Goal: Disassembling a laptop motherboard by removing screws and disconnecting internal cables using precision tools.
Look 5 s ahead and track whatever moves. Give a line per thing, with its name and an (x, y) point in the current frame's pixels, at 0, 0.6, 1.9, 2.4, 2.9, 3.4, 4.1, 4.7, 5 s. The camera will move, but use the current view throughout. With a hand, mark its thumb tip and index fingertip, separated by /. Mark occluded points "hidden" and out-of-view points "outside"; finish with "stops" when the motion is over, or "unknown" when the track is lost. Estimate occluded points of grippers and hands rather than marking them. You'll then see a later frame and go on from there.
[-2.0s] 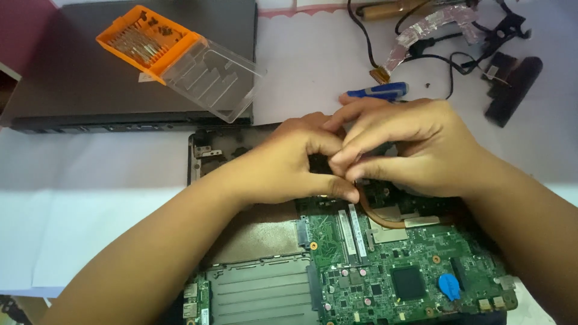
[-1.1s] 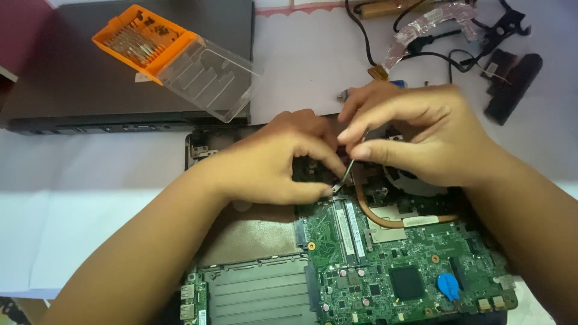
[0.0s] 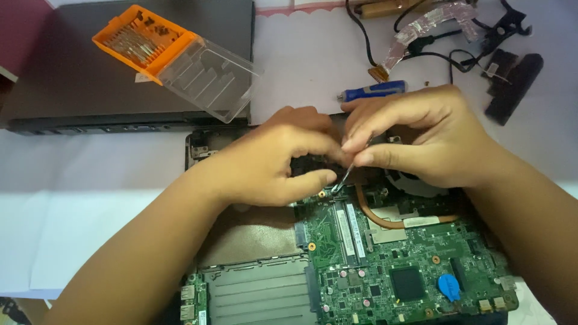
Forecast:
left hand: (330, 177)/(349, 168) (342, 187)/(352, 186) (349, 193)/(353, 187) (349, 190)/(345, 184) (353, 193)/(337, 183) (351, 203)/(347, 189) (352, 194)/(344, 182) (346, 191)/(348, 189) (353, 192)/(335, 186)
right hand: (356, 161)/(350, 148) (349, 179)/(337, 151) (344, 174)/(331, 160) (342, 187)/(332, 169) (339, 184)/(330, 166) (340, 188)/(330, 162) (347, 188)/(337, 166) (345, 177)/(333, 162) (347, 191)/(340, 169)

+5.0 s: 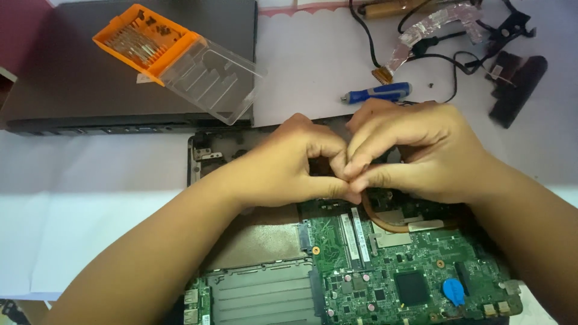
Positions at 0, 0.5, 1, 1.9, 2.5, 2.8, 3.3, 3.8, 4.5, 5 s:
thin silver screwdriver bit: (355, 166) (353, 168) (363, 153) (353, 155) stops
left hand: (359, 197)/(341, 190) (356, 198)/(351, 195) (344, 173)/(351, 180) (328, 196)/(339, 192) (332, 197)/(337, 191) (324, 181)/(330, 184) (322, 180)/(331, 184) (325, 183)/(331, 186) (332, 191)/(333, 185) (330, 189)/(333, 185)
right hand: (354, 195)/(347, 174) (350, 179)/(334, 161) (351, 172)/(340, 150) (349, 146)/(346, 135) (349, 135)/(345, 120) (346, 137)/(344, 123) stops

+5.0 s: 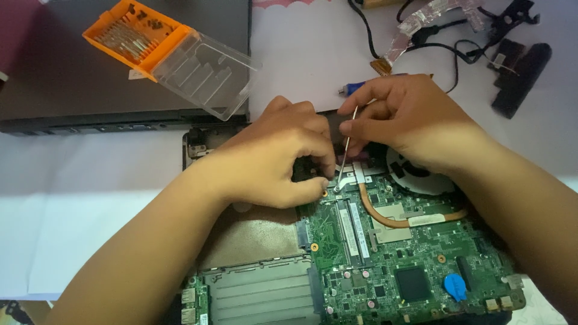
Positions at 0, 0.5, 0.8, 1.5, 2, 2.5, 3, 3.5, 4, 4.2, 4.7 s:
thin silver screwdriver bit: (347, 146) (347, 146) (348, 146) (347, 147) (347, 147) (347, 147) (346, 147) (345, 148) (346, 147) (347, 146) (356, 129)
left hand: (324, 185)/(328, 182) (322, 185)/(328, 181) (322, 185)/(328, 183) (322, 184)/(327, 182) (322, 186)/(327, 182) (320, 186)/(326, 183) (321, 185)/(327, 183) (320, 185)/(325, 183) (320, 186)/(326, 183) (322, 188)/(327, 182) (336, 194)/(330, 193)
right hand: (342, 130)/(340, 119) (343, 129)/(340, 118) (343, 128)/(341, 119) (342, 129)/(340, 118) (341, 128)/(341, 117) (339, 131)/(339, 120) (340, 132)/(339, 123) (340, 129)/(339, 121) (340, 128)/(340, 119) (342, 125)/(342, 119) (356, 101)/(351, 98)

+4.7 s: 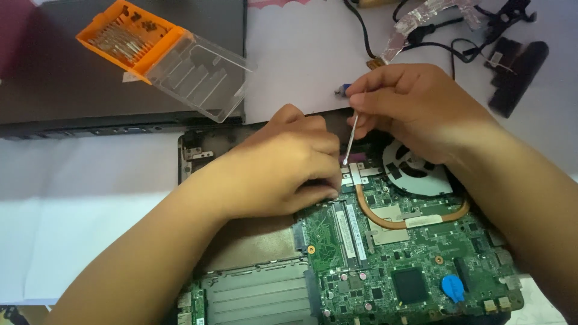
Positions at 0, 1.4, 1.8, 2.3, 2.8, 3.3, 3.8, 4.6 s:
thin silver screwdriver bit: (353, 129) (428, 104) (411, 119) (402, 124) (402, 122) (413, 140) (425, 135) (422, 128)
left hand: (334, 195)/(327, 194) (333, 197)/(341, 166) (332, 195)/(347, 153) (333, 195)/(346, 154) (332, 194)/(346, 154) (336, 192)/(351, 153) (399, 162)/(414, 161) (406, 156)/(403, 149)
right hand: (352, 101)/(347, 98) (417, 93)/(415, 59) (398, 132)/(402, 108) (391, 133)/(396, 113) (393, 131)/(398, 108) (418, 156)/(410, 141) (417, 140)/(402, 158) (420, 131)/(407, 145)

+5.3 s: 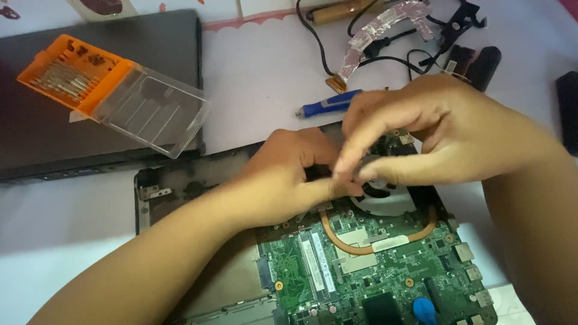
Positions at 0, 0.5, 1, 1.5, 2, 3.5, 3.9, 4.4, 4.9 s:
thin silver screwdriver bit: (359, 170) (359, 178) (362, 169) (366, 167) (360, 170) (361, 163) (361, 153) (350, 149) (349, 155)
left hand: (363, 189)/(357, 184) (368, 192)/(356, 186) (368, 191)/(348, 183) (371, 196)/(352, 184) (364, 193)/(348, 185) (361, 192)/(361, 186) (339, 172)/(360, 167) (338, 171)/(355, 168) (346, 173)/(354, 173)
right hand: (361, 186)/(339, 176) (363, 190)/(361, 175) (355, 189)/(339, 167) (357, 187)/(342, 170) (354, 181)/(332, 159) (358, 182)/(341, 163) (362, 143)/(354, 125) (343, 144)/(341, 133) (345, 147)/(341, 136)

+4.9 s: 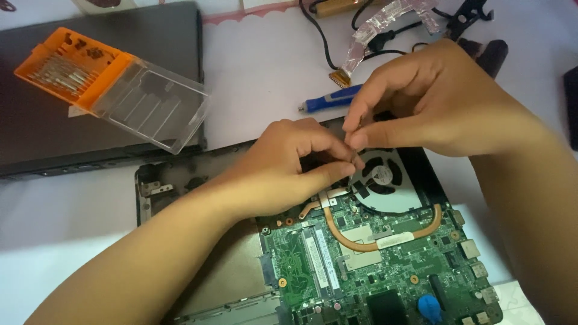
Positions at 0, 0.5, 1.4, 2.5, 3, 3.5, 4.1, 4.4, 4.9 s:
thin silver screwdriver bit: (356, 149) (366, 172) (360, 174) (361, 162) (360, 167) (358, 151) (356, 136) (354, 139) (347, 147)
left hand: (352, 167)/(360, 168) (363, 185)/(361, 179) (372, 188)/(357, 178) (366, 184)/(351, 185) (371, 184)/(348, 180) (372, 190)/(353, 175) (343, 152)/(355, 153) (311, 127)/(328, 128) (309, 125)/(326, 129)
right hand: (352, 141)/(347, 130) (370, 182)/(351, 166) (365, 186)/(357, 169) (360, 176)/(356, 160) (358, 176)/(350, 165) (362, 180)/(350, 163) (348, 119)/(343, 107) (347, 111)/(345, 108) (339, 119)/(340, 122)

